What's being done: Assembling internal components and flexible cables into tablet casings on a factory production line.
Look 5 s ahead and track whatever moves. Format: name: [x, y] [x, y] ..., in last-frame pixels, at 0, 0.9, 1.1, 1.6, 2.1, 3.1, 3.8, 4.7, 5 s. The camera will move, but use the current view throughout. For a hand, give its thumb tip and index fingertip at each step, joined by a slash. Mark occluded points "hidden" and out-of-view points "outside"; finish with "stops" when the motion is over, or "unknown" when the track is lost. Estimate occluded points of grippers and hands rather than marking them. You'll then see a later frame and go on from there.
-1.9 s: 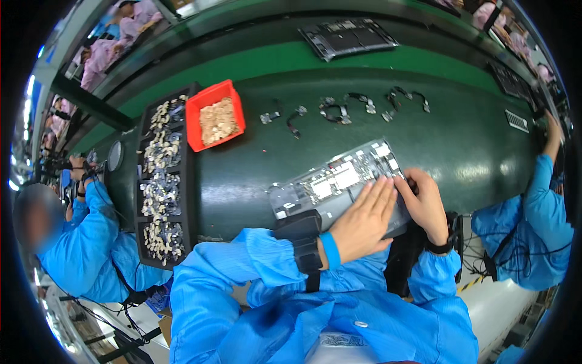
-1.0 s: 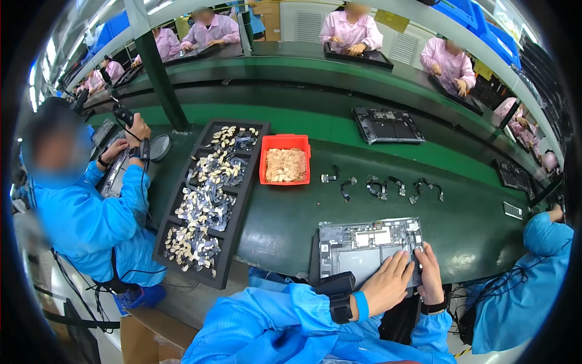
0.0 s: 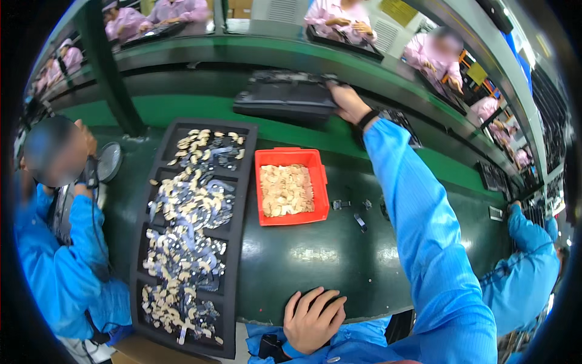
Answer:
open gray tablet casing: [286, 98] [252, 97] stops
open gray tablet casing: [398, 128] [395, 129] [429, 139] [370, 279] [373, 269] [371, 282] stops
small black flex cable: hidden hidden hidden hidden [182, 189] [180, 182] [371, 224] [376, 196] [374, 203]
left hand: [339, 306]/[340, 301] [347, 313]/[346, 302] [349, 348]/[348, 334] [191, 203]/[184, 182] [181, 190]/[178, 186] [171, 186]/[167, 184] [372, 228]/[367, 220] [376, 205]/[375, 189] [369, 205]/[369, 194]
right hand: [326, 89]/[323, 87] [431, 123]/[427, 110] [464, 155]/[459, 137] [422, 269]/[416, 259] [416, 267]/[415, 251] [423, 270]/[426, 256] [393, 232]/[395, 193] [382, 208]/[374, 194] [377, 211]/[371, 201]

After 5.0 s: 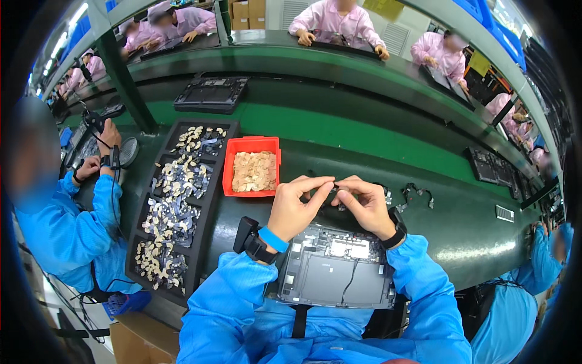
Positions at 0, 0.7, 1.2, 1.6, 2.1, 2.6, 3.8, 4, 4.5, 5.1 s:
small black flex cable: [335, 187] [331, 192] [336, 186] [335, 190] [335, 189] [308, 186] [319, 198] [328, 193] [338, 202] [345, 200]
left hand: [328, 187]/[329, 177] [326, 197]/[322, 192] [258, 162]/[255, 157] [331, 204]/[339, 191] [325, 199]/[327, 191] [259, 167]/[259, 159] [324, 203]/[317, 207] [324, 195]/[317, 198] [331, 201]/[328, 202] [337, 210]/[338, 203]
right hand: [340, 195]/[333, 184] [336, 200]/[331, 196] [343, 186]/[333, 174] [339, 194]/[328, 177] [333, 206]/[326, 197] [321, 202]/[314, 192] [330, 213]/[324, 200] [341, 204]/[335, 183] [559, 204]/[559, 193] [342, 206]/[334, 193]

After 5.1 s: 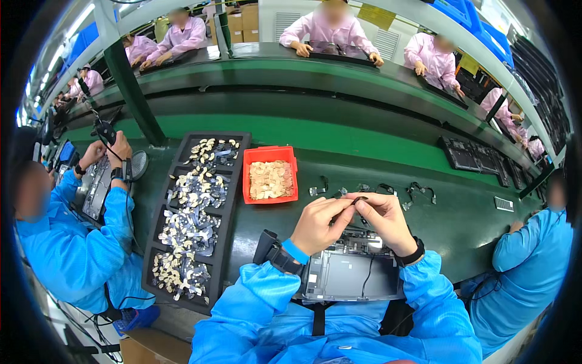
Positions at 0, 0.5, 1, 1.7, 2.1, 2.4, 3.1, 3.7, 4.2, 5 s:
open gray tablet casing: [352, 266] [352, 266] [357, 263] [353, 267] [362, 277] [356, 285] [353, 280] [359, 275] [356, 282] [353, 282]
small black flex cable: [357, 200] [374, 207] [398, 280] [390, 281] [402, 258] [401, 267] [394, 256] [402, 261] [403, 263] [396, 262]
left hand: [351, 210]/[352, 204] [355, 216]/[355, 209] [320, 240]/[316, 220] [329, 246]/[318, 217] [344, 252]/[342, 234] [376, 264]/[386, 257] [375, 263]/[377, 255] [131, 232]/[141, 248] [382, 272]/[387, 258] [374, 268]/[385, 255]
right hand: [356, 206]/[346, 195] [382, 207]/[375, 205] [399, 271]/[399, 272] [390, 274]/[389, 274] [404, 251]/[401, 252] [406, 257]/[404, 259] [402, 244]/[400, 246] [409, 246]/[407, 248] stops

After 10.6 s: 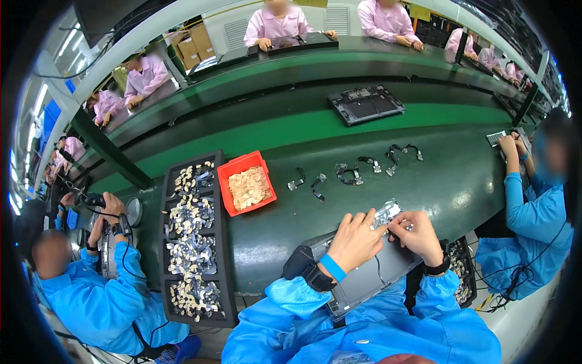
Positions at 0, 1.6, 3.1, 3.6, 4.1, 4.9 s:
open gray tablet casing: [364, 259] [371, 256] [366, 257] [392, 162] [207, 140] [187, 139]
open gray tablet casing: [366, 105] [366, 105] [366, 105] [366, 105] [366, 105] [301, 107]
small black flex cable: [389, 229] [406, 233] hidden hidden hidden hidden
left hand: [378, 239]/[384, 226] [400, 243]/[402, 236] [406, 285]/[411, 242] [442, 294]/[463, 256] [334, 268]/[325, 240] [361, 305]/[369, 295]
right hand: [391, 225]/[392, 229] [422, 211]/[418, 214] [417, 231]/[415, 224] [473, 169]/[471, 151] [250, 107]/[253, 107] [344, 91]/[348, 98]

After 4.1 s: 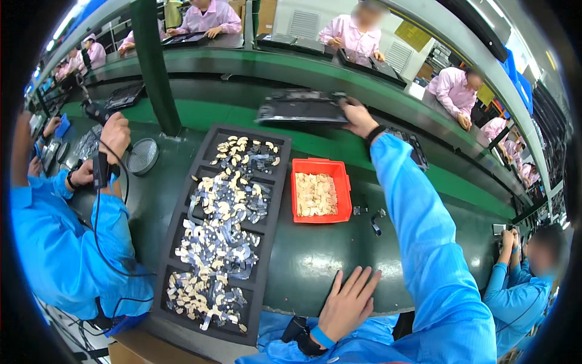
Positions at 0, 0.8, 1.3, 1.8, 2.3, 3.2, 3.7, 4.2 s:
open gray tablet casing: [303, 108] [293, 94] stops
open gray tablet casing: [407, 148] [395, 131] [483, 190] [494, 212] [423, 284] [394, 282] stops
small black flex cable: hidden hidden hidden hidden hidden [237, 198] [234, 194] [238, 156]
left hand: [370, 297]/[377, 270] [372, 336]/[383, 329] [331, 331]/[332, 329] [337, 318]/[337, 312] [360, 309]/[359, 303] [232, 208]/[231, 194] [234, 206]/[229, 193] [231, 168]/[230, 157]
right hand: [338, 97]/[336, 97] [427, 135]/[425, 142] [495, 220]/[491, 219] [497, 245]/[494, 243] [459, 297]/[454, 289] [445, 274]/[442, 272] [457, 264]/[455, 262] [461, 261]/[461, 256]

